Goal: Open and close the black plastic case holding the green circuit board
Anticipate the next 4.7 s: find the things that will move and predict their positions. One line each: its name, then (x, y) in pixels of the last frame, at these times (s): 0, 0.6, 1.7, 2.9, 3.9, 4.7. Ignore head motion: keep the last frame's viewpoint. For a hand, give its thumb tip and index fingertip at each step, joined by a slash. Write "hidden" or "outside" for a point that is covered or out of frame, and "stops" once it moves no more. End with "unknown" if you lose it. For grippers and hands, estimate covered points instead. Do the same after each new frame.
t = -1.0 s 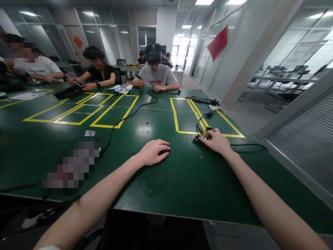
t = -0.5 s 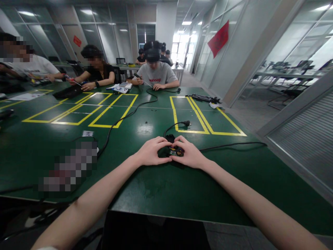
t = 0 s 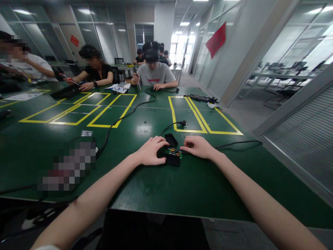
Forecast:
green circuit board with attached power cords: (174, 152) (174, 155) (166, 149) (167, 149) (167, 153) (168, 153)
black plastic case base: (172, 160) (169, 167) (169, 167) (170, 163) (168, 157) (168, 156)
left hand: (165, 160)/(170, 148) (166, 154)/(164, 155) (159, 148)/(164, 144) (158, 148)/(164, 146) (160, 149)/(160, 151) (160, 151)/(158, 154)
right hand: (180, 148)/(187, 150) (175, 147)/(175, 150) (172, 151)/(168, 146) (172, 157)/(176, 149) (180, 152)/(185, 154) (176, 155)/(176, 155)

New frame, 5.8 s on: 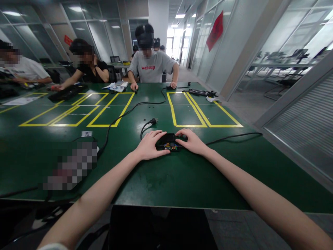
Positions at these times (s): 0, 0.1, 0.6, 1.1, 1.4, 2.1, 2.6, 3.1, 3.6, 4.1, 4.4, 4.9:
black plastic case lid: (168, 138) (166, 140) (169, 140) (170, 140) (169, 140) (170, 144) (170, 144) (167, 141) (168, 143) (173, 143) (170, 142) (174, 143)
left hand: (168, 151)/(167, 134) (169, 154)/(168, 133) (167, 153)/(171, 132) (167, 153)/(170, 133) (167, 153)/(170, 134) (168, 148)/(167, 144) (168, 149)/(170, 142) (167, 141)/(170, 137) (169, 150)/(171, 137) (169, 148)/(171, 140) (167, 147)/(167, 141) (168, 148)/(171, 141)
right hand: (176, 140)/(174, 137) (176, 140)/(173, 135) (175, 140)/(175, 137) (176, 141)/(177, 137) (176, 141)/(177, 138) (173, 151)/(170, 144) (171, 149)/(168, 144) (172, 146)/(166, 142) (170, 138)/(174, 146) (170, 147)/(168, 138) (171, 148)/(168, 141) (171, 148)/(170, 142)

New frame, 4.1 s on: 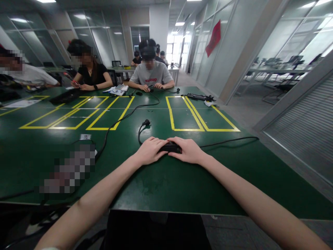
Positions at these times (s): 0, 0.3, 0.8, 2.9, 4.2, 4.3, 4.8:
green circuit board with attached power cords: hidden hidden hidden hidden (216, 128) (208, 130) (166, 164)
black plastic case lid: (171, 147) (168, 146) (172, 147) hidden hidden hidden (162, 157)
black plastic case base: (171, 151) (168, 150) (173, 152) hidden (209, 131) (201, 133) (160, 172)
left hand: (167, 152)/(170, 144) (165, 151)/(166, 145) (166, 152)/(169, 145) (163, 150)/(168, 145) (163, 151)/(167, 147) (163, 151)/(167, 147) (172, 171)/(161, 160)

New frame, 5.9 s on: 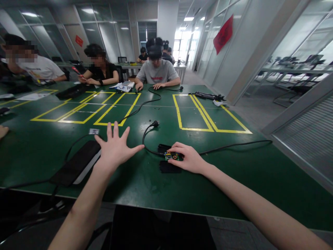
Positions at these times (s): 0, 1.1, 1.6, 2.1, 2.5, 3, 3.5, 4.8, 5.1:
green circuit board with attached power cords: (174, 156) (169, 158) (170, 154) (169, 152) (168, 151) (167, 157) stops
black plastic case base: (170, 167) (170, 167) (171, 167) (168, 164) (167, 162) stops
left hand: (143, 144)/(129, 128) (166, 167)/(169, 148) (159, 155)/(161, 154) (158, 152)/(160, 152) (159, 151)/(160, 151) (157, 157)/(159, 158) (157, 157)/(158, 159) (158, 155)/(157, 159) (157, 155)/(156, 156)
right hand: (168, 161)/(166, 154) (167, 165)/(164, 154) (165, 162)/(163, 151) (164, 160)/(165, 148) (179, 152)/(179, 153) (178, 158)/(179, 160) (176, 156)/(180, 162) (176, 155)/(179, 160) (175, 156)/(176, 158)

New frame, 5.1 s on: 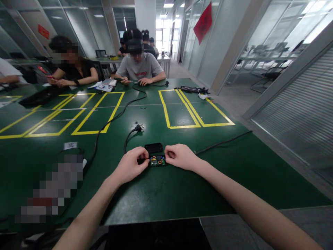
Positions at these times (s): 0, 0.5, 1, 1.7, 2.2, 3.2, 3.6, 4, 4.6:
black plastic case lid: (153, 148) (155, 147) (155, 146) (156, 146) (156, 147) (158, 152) (157, 154) (155, 152) (159, 157)
black plastic case base: (158, 163) (157, 158) (157, 159) (157, 159) (156, 159) (158, 157) (157, 158) (156, 158) (160, 161)
left hand: (147, 160)/(146, 161) (148, 156)/(152, 150) (147, 155)/(152, 147) (150, 160)/(152, 140) (150, 162)/(151, 148) (153, 158)/(155, 151) (155, 159)/(158, 151) (152, 149)/(157, 148) (156, 155)/(159, 152)
right hand: (166, 158)/(167, 159) (165, 150)/(157, 143) (162, 148)/(160, 149) (162, 149)/(158, 141) (162, 152)/(158, 145) (161, 158)/(157, 152) (161, 158)/(157, 154) (165, 157)/(155, 159) (161, 152)/(158, 157)

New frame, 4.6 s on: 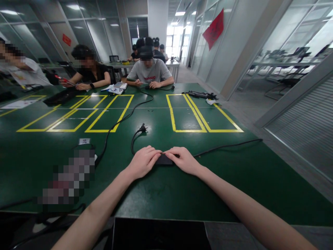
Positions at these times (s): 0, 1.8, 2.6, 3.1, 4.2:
black plastic case lid: (164, 158) hidden (217, 128) (219, 127) (225, 125)
black plastic case base: (164, 163) hidden (216, 131) (218, 131) (218, 133)
left hand: (161, 157)/(164, 154) (164, 164)/(166, 164) stops

